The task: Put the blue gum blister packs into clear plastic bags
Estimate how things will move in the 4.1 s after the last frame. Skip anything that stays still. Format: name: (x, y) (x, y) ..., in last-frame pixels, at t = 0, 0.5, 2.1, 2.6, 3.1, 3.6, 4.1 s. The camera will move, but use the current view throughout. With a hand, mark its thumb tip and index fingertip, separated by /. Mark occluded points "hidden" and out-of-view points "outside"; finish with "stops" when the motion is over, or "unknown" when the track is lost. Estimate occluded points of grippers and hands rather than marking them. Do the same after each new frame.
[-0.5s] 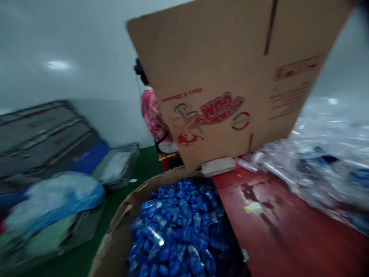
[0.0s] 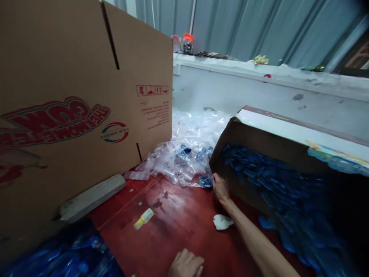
stack of blue printed sleeves: (206, 182) (229, 208) outside outside outside outside (262, 267)
left hand: (198, 264)/(200, 265) (215, 212)/(212, 207) (265, 265)/outside (269, 269)/outside (264, 274)/outside outside (257, 251)/(257, 266)
right hand: (213, 179)/(211, 180) (237, 207)/(232, 203) outside/(271, 273) outside outside outside (272, 265)/(266, 257)

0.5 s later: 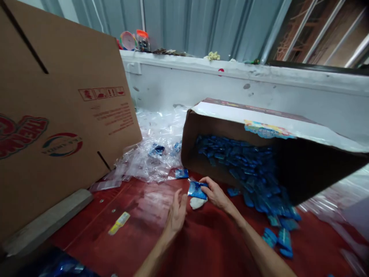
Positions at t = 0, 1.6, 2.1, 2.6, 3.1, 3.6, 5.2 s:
stack of blue printed sleeves: (197, 190) (230, 239) (227, 254) (229, 249) (232, 243) (228, 227) hidden
left hand: (185, 197)/(185, 194) (226, 223)/(228, 237) (227, 225)/(230, 245) (226, 230)/(230, 246) (228, 235)/(231, 247) (223, 216)/(225, 227) unknown
right hand: (204, 187)/(200, 185) (237, 230)/(228, 227) (237, 239)/(229, 235) (236, 236)/(229, 233) (237, 243)/(230, 238) (233, 222)/(230, 218) (195, 149)/(194, 144)

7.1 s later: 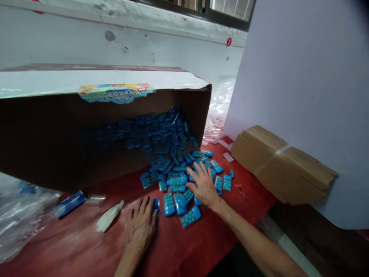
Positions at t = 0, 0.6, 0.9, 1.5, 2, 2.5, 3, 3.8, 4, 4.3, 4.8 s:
stack of blue printed sleeves: (156, 205) (156, 216) (155, 217) (148, 237) (135, 243) stops
crumpled white cloth: (110, 217) (110, 217) (110, 217) (110, 217) (110, 217) (110, 222) (105, 230) (98, 242) stops
blue printed plastic sleeve: hidden hidden hidden hidden hidden hidden hidden (140, 236) (145, 237) (150, 235) (154, 244)
left hand: (154, 211)/(153, 200) (151, 216)/(151, 207) (151, 217)/(151, 204) (151, 224)/(147, 208) (134, 245)/(132, 231) (103, 235)/(106, 220) (93, 244)/(101, 230) (140, 248)/(146, 242) (145, 245)/(150, 240) (150, 237)/(154, 238) (149, 244)/(154, 252)
right hand: (186, 183)/(187, 169) (196, 199)/(191, 192) (221, 199)/(217, 187) (216, 195)/(214, 189) (218, 198)/(216, 185) (116, 230)/(107, 219) (114, 241)/(111, 240) (151, 238)/(151, 241) (152, 241)/(151, 233) (155, 233)/(159, 241) (184, 225)/(176, 220)

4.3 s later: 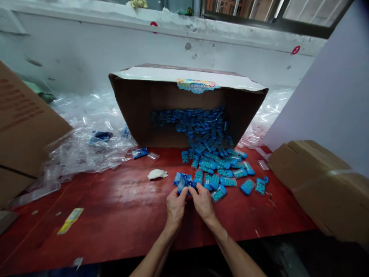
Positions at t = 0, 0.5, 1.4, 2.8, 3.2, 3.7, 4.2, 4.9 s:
blue printed plastic sleeve: (187, 187) (191, 192) (189, 201) (183, 206) (182, 206) (187, 210) (182, 210) (78, 210)
blue gum blister pack: (219, 194) (219, 194) (219, 194) (202, 212) (193, 217) (191, 216) (187, 216) (83, 209)
left hand: (188, 188)/(188, 191) (188, 190)/(189, 197) (187, 201)/(187, 206) (182, 203)/(185, 206) (186, 205)/(187, 208) (189, 214)/(195, 203) (187, 214)/(193, 213) (155, 214)/(156, 211)
right hand: (191, 187)/(192, 194) (212, 192)/(207, 187) (203, 196)/(200, 187) (201, 218)/(200, 208) (194, 224)/(192, 209) (196, 231)/(194, 190) (189, 227)/(185, 206) (188, 183)/(186, 185)

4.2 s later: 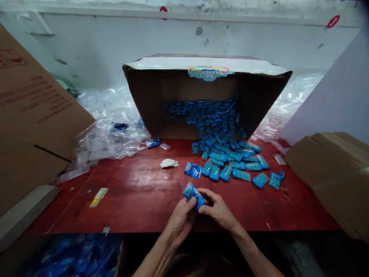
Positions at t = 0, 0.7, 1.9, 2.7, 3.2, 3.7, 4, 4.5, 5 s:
blue printed plastic sleeve: (193, 195) (103, 188) stops
blue gum blister pack: (197, 200) (107, 187) stops
blue printed plastic sleeve: hidden (192, 169) (197, 183) (191, 188) (189, 187) (192, 190) (194, 188) (189, 191) (193, 195)
blue gum blister pack: (215, 173) (215, 173) (215, 173) (213, 177) (206, 191) (206, 194) (203, 193) (196, 195) (197, 198)
left hand: (197, 198)/(202, 198) (167, 197)/(168, 194) (199, 186)/(199, 188) (191, 189)/(191, 194) (189, 188)/(190, 194) (193, 191)/(193, 193) (193, 191)/(194, 195) (192, 192)/(193, 192) (196, 199)/(200, 197)
right hand: (198, 210)/(195, 191) (198, 172)/(195, 174) (200, 184)/(203, 189) (215, 181)/(214, 174) (210, 189)/(209, 184) (210, 192)/(207, 186) (205, 197)/(204, 194) (200, 198)/(199, 192) (201, 201)/(199, 188)

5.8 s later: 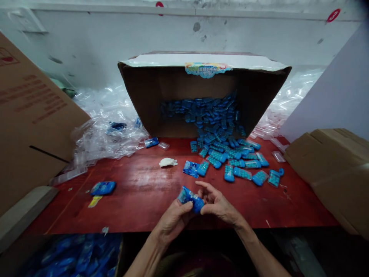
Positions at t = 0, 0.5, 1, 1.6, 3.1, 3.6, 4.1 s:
blue printed plastic sleeve: (190, 199) (190, 198) (123, 189) (119, 185) stops
blue gum blister pack: (194, 202) (195, 201) (126, 187) (123, 184) stops
blue printed plastic sleeve: hidden hidden (192, 168) (188, 178) (194, 185) (191, 182) (189, 186)
blue gum blister pack: (203, 168) (203, 168) (203, 168) (203, 168) (204, 163) (210, 174) (206, 185)
left hand: (194, 202)/(198, 196) (196, 203)/(200, 199) (138, 195)/(147, 191) (191, 181)/(192, 183) (191, 186)/(193, 190) (184, 188)/(187, 191) (186, 189)/(188, 193)
right hand: (201, 213)/(196, 184) (197, 210)/(194, 192) (194, 176)/(192, 172) (194, 182)/(192, 184) (201, 170)/(202, 175) (213, 180)/(211, 173) (210, 189)/(208, 182)

